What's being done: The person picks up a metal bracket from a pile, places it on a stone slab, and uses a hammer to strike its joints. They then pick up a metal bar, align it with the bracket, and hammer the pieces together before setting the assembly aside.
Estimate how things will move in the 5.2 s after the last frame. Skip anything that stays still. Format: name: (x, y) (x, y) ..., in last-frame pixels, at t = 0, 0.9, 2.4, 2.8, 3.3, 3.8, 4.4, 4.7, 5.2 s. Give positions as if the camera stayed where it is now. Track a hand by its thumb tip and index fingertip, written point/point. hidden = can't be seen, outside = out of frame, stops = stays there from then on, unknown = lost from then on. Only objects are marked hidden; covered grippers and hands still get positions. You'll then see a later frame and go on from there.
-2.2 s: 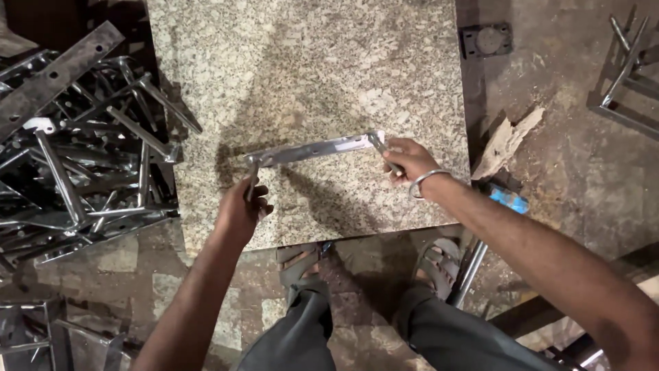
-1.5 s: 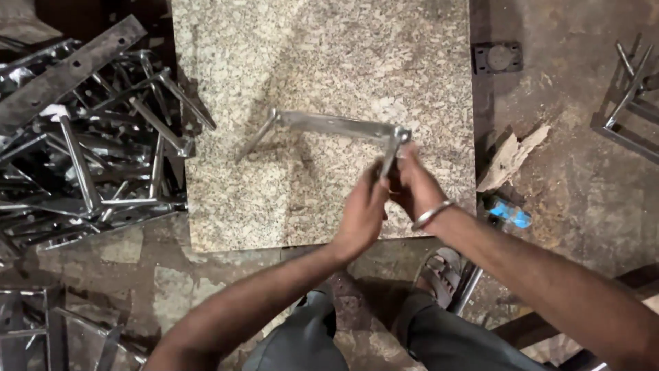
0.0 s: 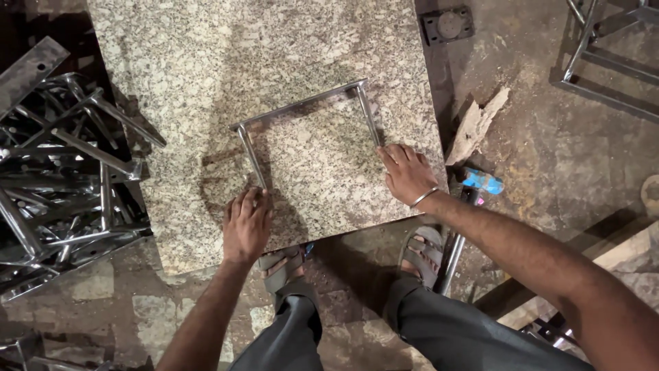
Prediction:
short U-shaped metal bracket: (301, 102) (303, 103) (299, 101) (299, 102) (299, 102) (305, 143) (318, 193) stops
left hand: (270, 211)/(264, 190) (267, 209)/(266, 189) (269, 208)/(252, 182) (273, 208)/(252, 184) (261, 182)/(249, 188) (256, 207)/(243, 216) (245, 148)/(234, 152) (241, 159)/(236, 148) (238, 165)/(238, 144)
right hand: (387, 176)/(382, 146) (382, 178)/(383, 147) (377, 187)/(376, 154) (376, 187)/(376, 154) (371, 157)/(381, 145) (390, 169)/(403, 168) (373, 137)/(367, 119) (380, 136)/(360, 105) (381, 138)/(358, 110)

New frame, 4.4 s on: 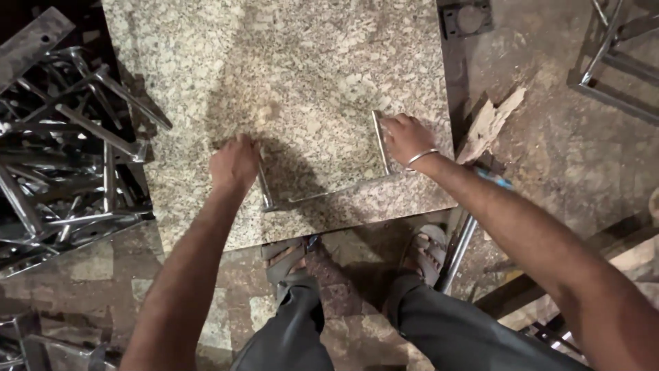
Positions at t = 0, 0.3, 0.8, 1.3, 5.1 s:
left hand: (258, 143)/(246, 147) (254, 154)/(249, 142) (250, 160)/(251, 139) (269, 174)/(254, 182) unknown
right hand: (388, 137)/(383, 118) (395, 136)/(377, 105) (397, 139)/(375, 110) (370, 137)/(386, 142) (409, 218)/(399, 188)

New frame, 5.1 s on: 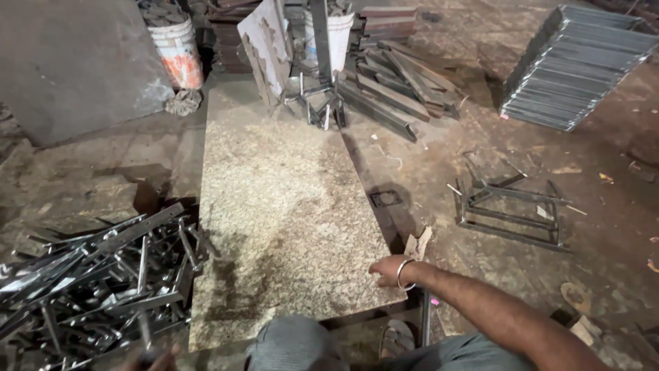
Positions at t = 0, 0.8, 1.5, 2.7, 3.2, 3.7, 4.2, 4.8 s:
long U-shaped metal bracket: hidden (297, 253) (323, 239) (275, 193) (317, 203) (321, 224) (312, 224) (313, 225)
right hand: (379, 286)/(370, 272) (337, 251)/(345, 254) (386, 239)/(388, 241) (353, 243)/(353, 247) (351, 218)/(353, 220) (378, 241)/(381, 242) (379, 245)/(380, 238) (379, 242)/(379, 234)

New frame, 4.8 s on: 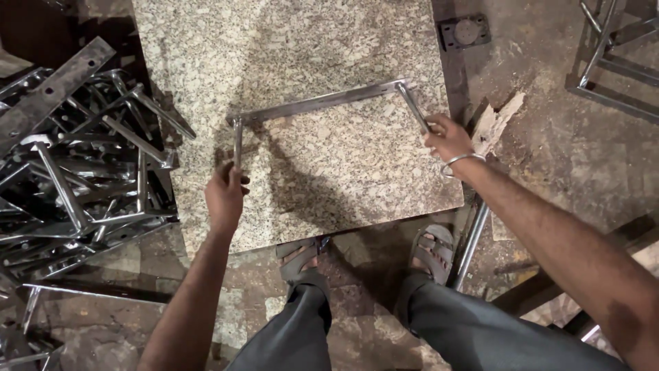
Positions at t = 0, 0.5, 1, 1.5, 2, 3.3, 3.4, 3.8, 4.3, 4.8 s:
long U-shaped metal bracket: (319, 101) (318, 106) (320, 109) (319, 109) (321, 112) (391, 124) (417, 142) (456, 205) (452, 209) (446, 211)
blue-headed hammer with steel handle: (478, 227) (478, 227) (478, 227) (478, 227) (478, 227) (476, 243) (496, 250) (541, 262) (557, 212) (539, 229)
left hand: (235, 168)/(239, 168) (251, 190)/(247, 181) (261, 211)/(246, 188) (261, 210)/(246, 189) (260, 205)/(253, 195) (362, 153)/(356, 154) (395, 165)/(387, 166) (444, 236)/(432, 234) (444, 235)/(425, 248) (433, 241)/(416, 242)
right hand: (423, 136)/(424, 120) (416, 168)/(420, 144) (427, 185)/(420, 152) (430, 185)/(420, 152) (430, 189)/(425, 154) (464, 264)/(463, 264) (477, 265)/(474, 268) (517, 270)/(512, 281) (528, 226)/(517, 230) (517, 247)/(508, 252)

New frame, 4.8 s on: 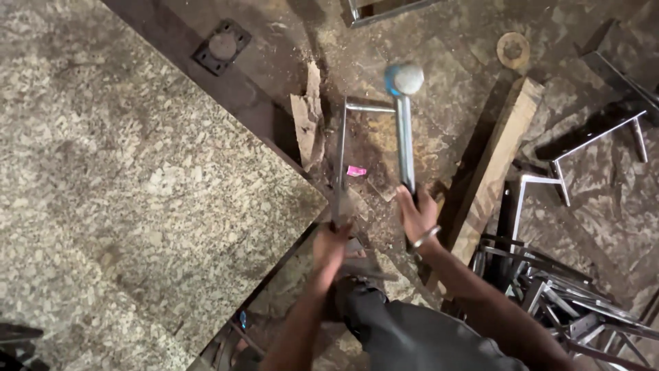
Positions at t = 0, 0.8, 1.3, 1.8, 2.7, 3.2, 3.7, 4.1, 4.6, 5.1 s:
long U-shaped metal bracket: (340, 180) (169, 270) (193, 244) (196, 251) (163, 274) (147, 266) (118, 213) (96, 212) (109, 207) (113, 204)
blue-headed hammer with steel handle: (407, 160) (386, 200) stops
left hand: (342, 219)/(334, 225) (156, 313)/(175, 332) (65, 304)/(96, 286) (89, 298)/(107, 295) (18, 313)/(42, 334) (3, 316)/(26, 327) (87, 324)/(77, 302) (131, 339)/(103, 325) (135, 335)/(116, 324) (140, 333)/(123, 322)
right hand: (400, 188)/(400, 194) (248, 134)/(242, 92) (220, 120)/(231, 122) (202, 134)/(215, 132) (198, 124)/(215, 150) (202, 112)/(212, 139) (242, 172)/(232, 152) (248, 197)/(231, 170) (256, 201)/(238, 172) (256, 203)/(238, 173)

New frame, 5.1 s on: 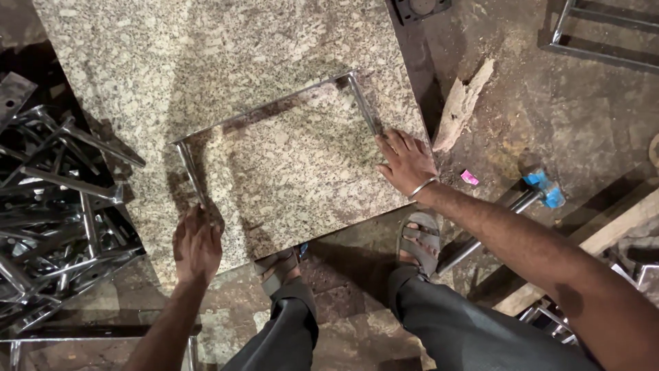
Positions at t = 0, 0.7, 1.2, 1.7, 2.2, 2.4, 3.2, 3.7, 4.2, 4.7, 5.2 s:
long U-shaped metal bracket: (266, 105) (266, 109) (262, 115) (340, 131) (446, 175) (442, 180) (421, 192) (428, 193) (458, 164) (322, 149) (269, 107)
blue-headed hammer with steel handle: (494, 226) (494, 226) (494, 226) (506, 231) (544, 236) (557, 227) (526, 196) (527, 194) (516, 219) (483, 231) (483, 231)
splintered wood scrap: (461, 105) (461, 105) (461, 105) (461, 105) (528, 127) (521, 116) stops
left hand: (215, 227)/(203, 210) (213, 225)/(207, 212) (200, 160)/(183, 139) (301, 177)/(299, 161) (430, 205)/(417, 208) (426, 214)/(409, 218) (409, 236)/(389, 231) (417, 235)/(394, 229) (433, 215)/(408, 213) (263, 192)/(244, 179) (207, 129)/(204, 133)
right hand: (378, 169)/(379, 136) (379, 171)/(382, 137) (470, 204)/(494, 190) (469, 237)/(481, 241) (508, 233)/(507, 240) (519, 225)/(512, 237) (495, 201)/(486, 211) (505, 196)/(495, 203) (496, 223)/(496, 231) (450, 180)/(464, 165) (381, 135)/(390, 113)

